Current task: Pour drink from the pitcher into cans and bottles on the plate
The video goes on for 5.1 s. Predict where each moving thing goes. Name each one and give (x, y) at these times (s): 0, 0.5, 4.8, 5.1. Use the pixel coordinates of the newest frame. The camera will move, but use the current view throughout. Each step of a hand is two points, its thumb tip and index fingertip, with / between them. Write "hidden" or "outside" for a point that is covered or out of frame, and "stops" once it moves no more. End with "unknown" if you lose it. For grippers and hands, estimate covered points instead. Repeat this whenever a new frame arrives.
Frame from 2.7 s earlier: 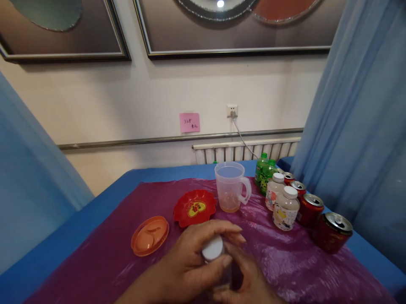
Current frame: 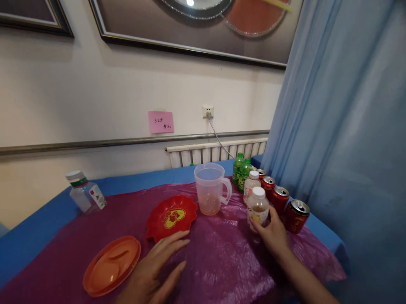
clear bottle with yellow fruit label: (258, 211) (225, 265) (223, 165) (218, 200)
white cap of yellow-label bottle: (258, 193) (222, 250) (173, 277) (167, 238)
left hand: (184, 265)/(192, 241) (222, 262)/(238, 244) (180, 278)/(182, 256) (176, 242)/(175, 226)
right hand: (251, 217)/(259, 205) (225, 289)/(220, 246) (225, 175)/(231, 167) (214, 202)/(216, 192)

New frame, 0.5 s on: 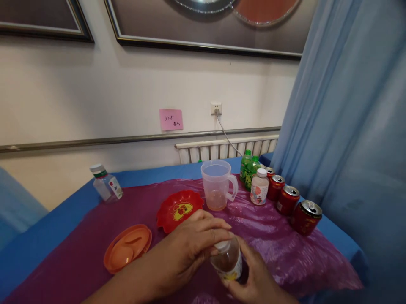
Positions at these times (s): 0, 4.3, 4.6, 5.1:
clear bottle with yellow fruit label: (227, 258) (227, 161) (219, 196) (210, 236)
white cap of yellow-label bottle: (221, 242) (172, 265) (166, 230) (191, 230)
left hand: (223, 254)/(239, 239) (185, 265)/(187, 246) (180, 232)/(180, 217) (200, 237)/(200, 215)
right hand: (227, 280)/(223, 240) (231, 171)/(237, 164) (218, 197)/(221, 188) (214, 251)/(218, 220)

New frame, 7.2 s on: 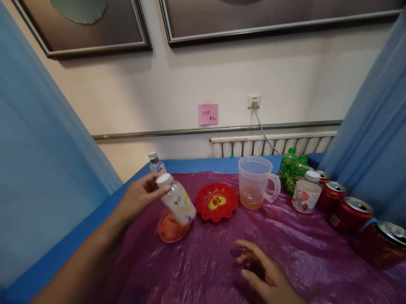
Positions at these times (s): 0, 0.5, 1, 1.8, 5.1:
clear bottle with yellow fruit label: (178, 202) (152, 181) (151, 178) stops
white cap of yellow-label bottle: (164, 180) (145, 168) (145, 164) stops
clear bottle with pink fruit label: (306, 193) (306, 193) (295, 209) (269, 247) (250, 163)
white cap of pink-label bottle: (312, 176) (312, 176) (299, 191) (268, 225) hidden
left hand: (172, 188)/(170, 179) (151, 170)/(144, 170) (174, 189)/(171, 180) (243, 250)/(263, 225) unknown

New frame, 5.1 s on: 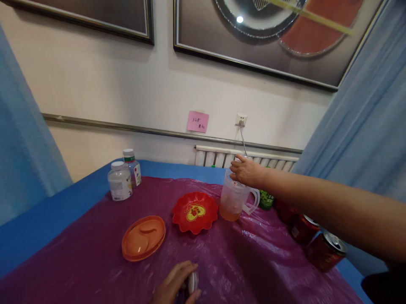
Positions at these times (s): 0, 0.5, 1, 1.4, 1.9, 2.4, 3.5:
clear bottle with pink fruit label: (239, 177) (243, 174) (257, 172) (245, 229) (243, 246) (243, 261) (103, 199)
white cap of pink-label bottle: hidden hidden (202, 263) (221, 217) (233, 235) (235, 251) (97, 178)
right hand: (236, 177)/(235, 178) (244, 173)/(241, 173) (258, 180)/(261, 174) (244, 245)/(246, 216) (238, 264)/(246, 234) (229, 289)/(233, 245) (227, 294)/(222, 268)

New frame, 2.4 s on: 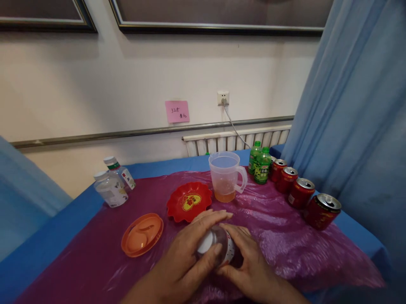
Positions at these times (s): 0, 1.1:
clear bottle with pink fruit label: (222, 246) (89, 214)
white cap of pink-label bottle: (206, 241) (75, 195)
left hand: (218, 254)/(226, 217) (100, 205)/(89, 208)
right hand: (217, 270)/(216, 231) (219, 273)/(215, 251)

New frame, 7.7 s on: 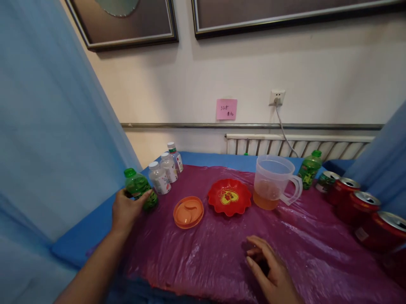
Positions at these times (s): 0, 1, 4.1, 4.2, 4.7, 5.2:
green plastic bottle: (310, 170) (310, 170) (278, 142) (279, 141) (291, 145) (304, 140)
right hand: (250, 260)/(247, 242) (301, 183)/(316, 178) (275, 148)/(266, 147) (276, 148)/(266, 146) (298, 143)/(285, 141) (299, 154)/(314, 135)

